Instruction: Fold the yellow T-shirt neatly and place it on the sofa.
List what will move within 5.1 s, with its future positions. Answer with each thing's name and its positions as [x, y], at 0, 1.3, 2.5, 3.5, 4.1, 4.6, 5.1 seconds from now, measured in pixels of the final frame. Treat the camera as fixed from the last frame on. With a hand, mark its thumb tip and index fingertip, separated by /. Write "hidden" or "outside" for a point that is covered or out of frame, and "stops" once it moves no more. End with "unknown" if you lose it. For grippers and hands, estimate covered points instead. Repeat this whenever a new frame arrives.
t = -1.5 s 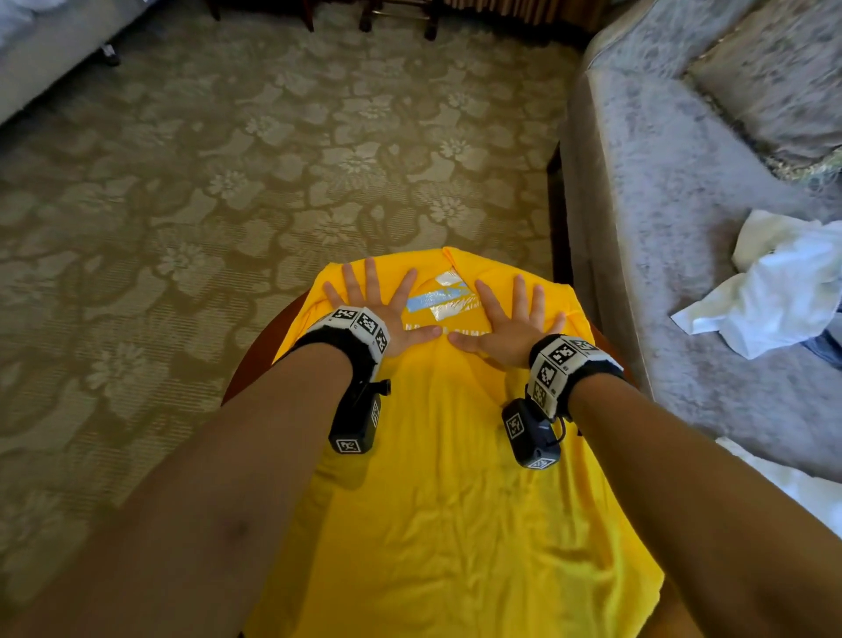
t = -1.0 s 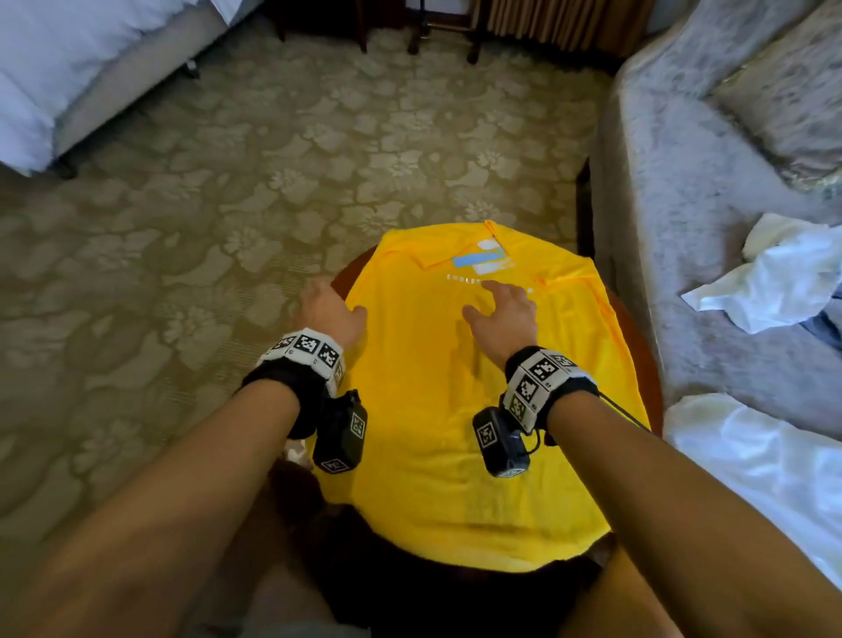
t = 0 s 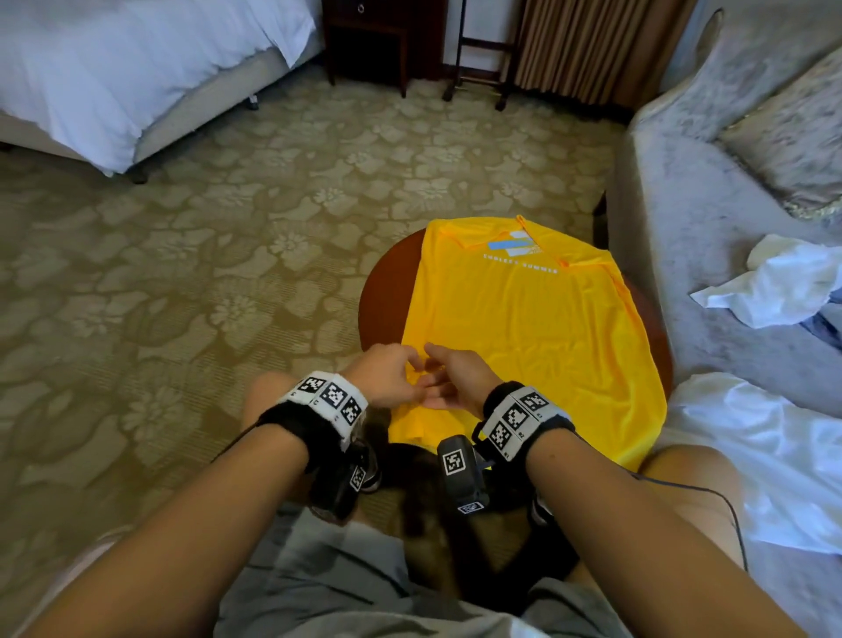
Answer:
yellow T-shirt: [526, 335] [532, 352] [526, 337] [528, 343] stops
left hand: [425, 386]/[420, 368] [505, 371]/[489, 372] [609, 394]/[612, 402] [656, 475]/[621, 427] [620, 472]/[620, 423] [618, 474]/[618, 427] [640, 454]/[637, 403]
right hand: [423, 346]/[421, 371] [601, 384]/[598, 392] [636, 416]/[645, 411] [626, 429]/[648, 449] [652, 462]/[649, 458] [662, 442]/[672, 446] [664, 433]/[670, 430]

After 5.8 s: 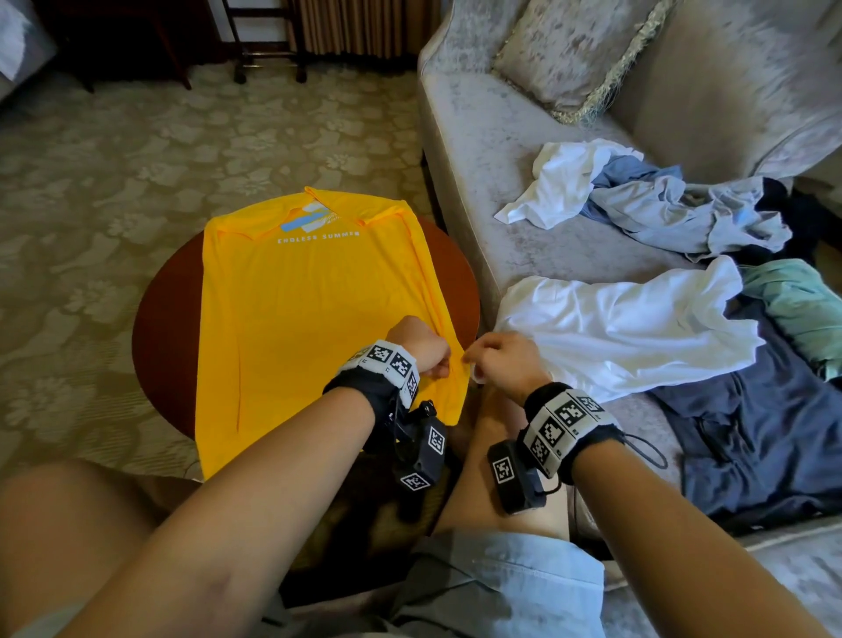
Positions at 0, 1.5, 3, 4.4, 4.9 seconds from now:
yellow T-shirt: [322, 322] [320, 324] [323, 337] [323, 341] [323, 324]
left hand: [446, 354]/[447, 364] [209, 241]/[196, 241] [196, 276]/[197, 277] [217, 325]/[170, 311] [223, 281]/[197, 288]
right hand: [469, 356]/[462, 363] [388, 220]/[404, 225] [407, 253]/[403, 247] [407, 293]/[435, 272] [401, 263]/[431, 274]

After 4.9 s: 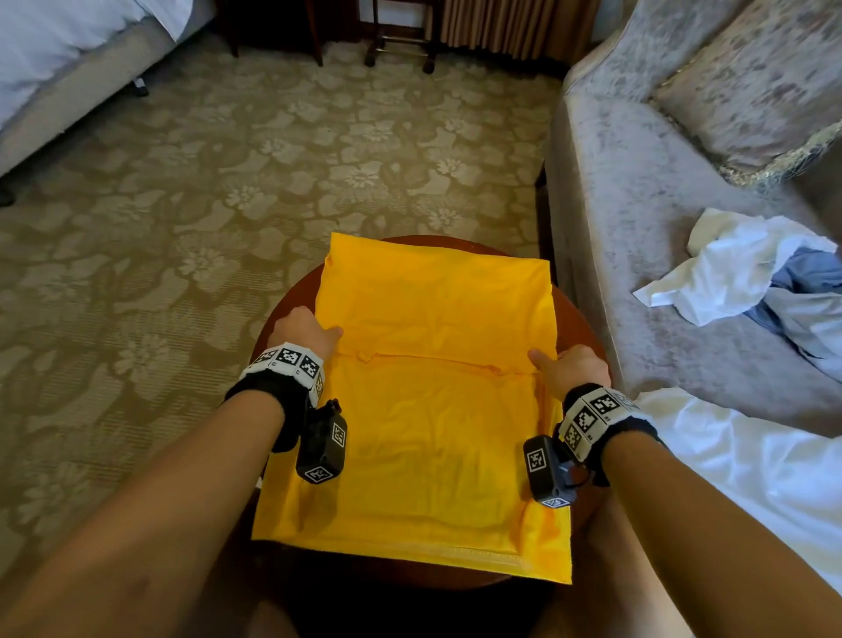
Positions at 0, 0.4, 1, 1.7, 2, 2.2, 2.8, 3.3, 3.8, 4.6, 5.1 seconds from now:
yellow T-shirt: [432, 401] [431, 375] [428, 380] [425, 385] [426, 379] [426, 376] [433, 376] [431, 426] [416, 407] [420, 402] [430, 386]
left hand: [340, 328]/[315, 336] [351, 304]/[317, 326] [312, 425]/[274, 444] [261, 469]/[298, 464] [285, 472]/[301, 435] [280, 460]/[306, 433] [307, 377]/[298, 403] [293, 338]/[293, 364] [302, 332]/[303, 347] [304, 351]/[284, 341] [374, 399]/[374, 412]
right hand: [531, 351]/[560, 367] [532, 321]/[579, 350] [541, 436]/[561, 442] [577, 504]/[549, 470] [544, 491]/[539, 459] [546, 469]/[537, 450] [573, 444]/[576, 451] [590, 376]/[590, 385] [542, 345]/[540, 349] [554, 376]/[549, 346] [480, 403]/[481, 369]

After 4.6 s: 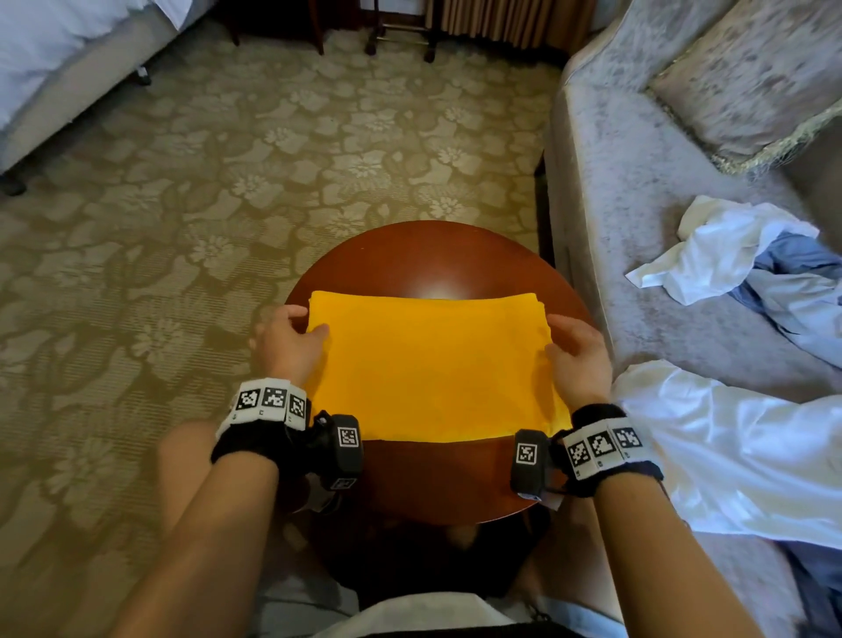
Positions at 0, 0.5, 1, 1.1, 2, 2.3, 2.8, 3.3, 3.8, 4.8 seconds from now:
yellow T-shirt: [430, 367] [438, 355] [443, 378] [441, 382] [443, 300] [449, 335] [449, 362] [449, 371] [447, 378] [456, 375]
left hand: [325, 322]/[307, 314] [389, 364]/[388, 376] [418, 379]/[408, 351] [405, 361]/[397, 350] [388, 215]/[378, 210] [370, 293]/[384, 299] [402, 371]/[386, 359] [405, 365]/[381, 377] [399, 398]/[367, 386] [385, 327]/[339, 310]
right hand: [550, 344]/[546, 317] [483, 369]/[484, 340] [484, 385]/[487, 408] [488, 371]/[489, 392] [498, 227]/[498, 214] [538, 302]/[518, 299] [506, 365]/[521, 361] [492, 396]/[525, 354] [486, 424]/[524, 364] [516, 344]/[535, 344]

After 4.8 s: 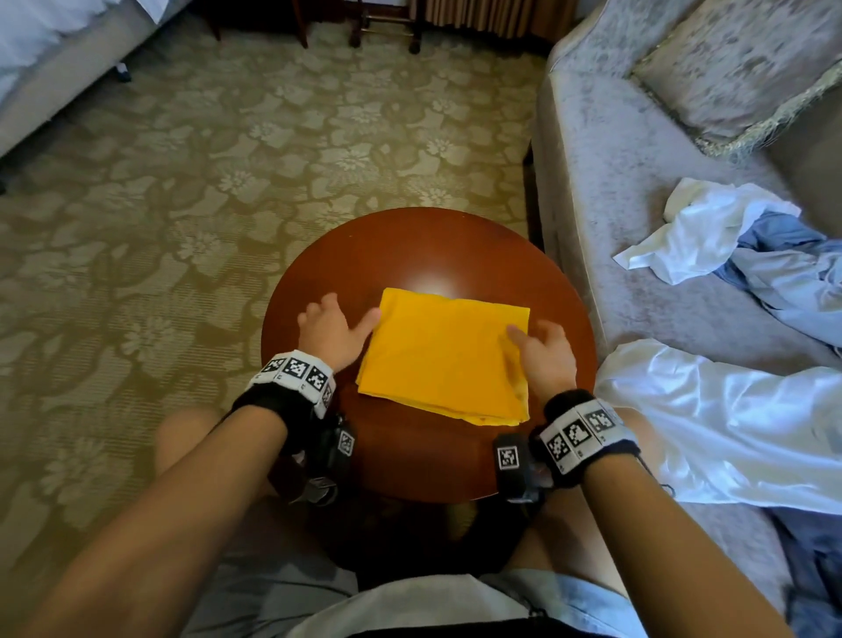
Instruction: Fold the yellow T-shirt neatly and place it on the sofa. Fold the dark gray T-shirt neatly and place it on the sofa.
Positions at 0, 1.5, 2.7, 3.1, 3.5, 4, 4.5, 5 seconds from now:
yellow T-shirt: [447, 357] outside outside outside outside hidden hidden hidden
dark gray T-shirt: [808, 568] [808, 568] [808, 568] outside [824, 478] [579, 277] [444, 362] [443, 343]
left hand: [375, 311]/[329, 296] outside [799, 507]/[813, 517] outside/[839, 518] outside [563, 316]/[618, 205] [417, 269]/[426, 263] [465, 326]/[418, 240]
right hand: [505, 325]/[524, 325] outside [838, 587]/outside outside outside [768, 322]/[771, 293] [610, 276]/[603, 276] [539, 259]/[535, 258]

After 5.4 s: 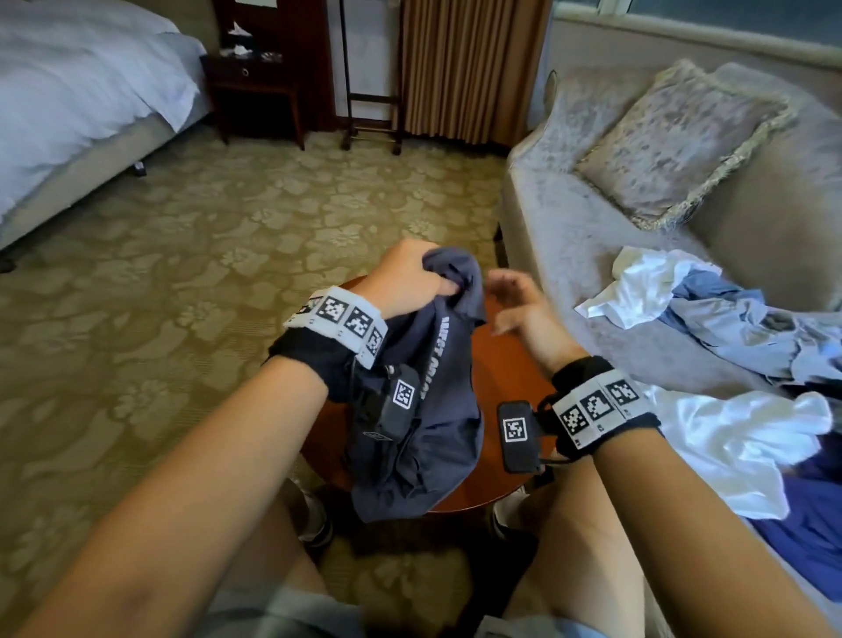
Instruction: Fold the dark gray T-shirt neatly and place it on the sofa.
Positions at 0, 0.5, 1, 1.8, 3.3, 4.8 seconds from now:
dark gray T-shirt: [424, 388] [429, 385] [431, 465] [412, 445] [426, 401] [437, 384]
left hand: [452, 287]/[450, 283] [426, 338]/[421, 308] [430, 357]/[440, 350] [400, 354]/[401, 362] [307, 273]/[300, 278] [416, 298]/[394, 276]
right hand: [490, 327]/[481, 281] [457, 308]/[448, 295] [435, 339]/[419, 335] [484, 340]/[480, 340] [533, 280]/[546, 265] [539, 310]/[546, 328]

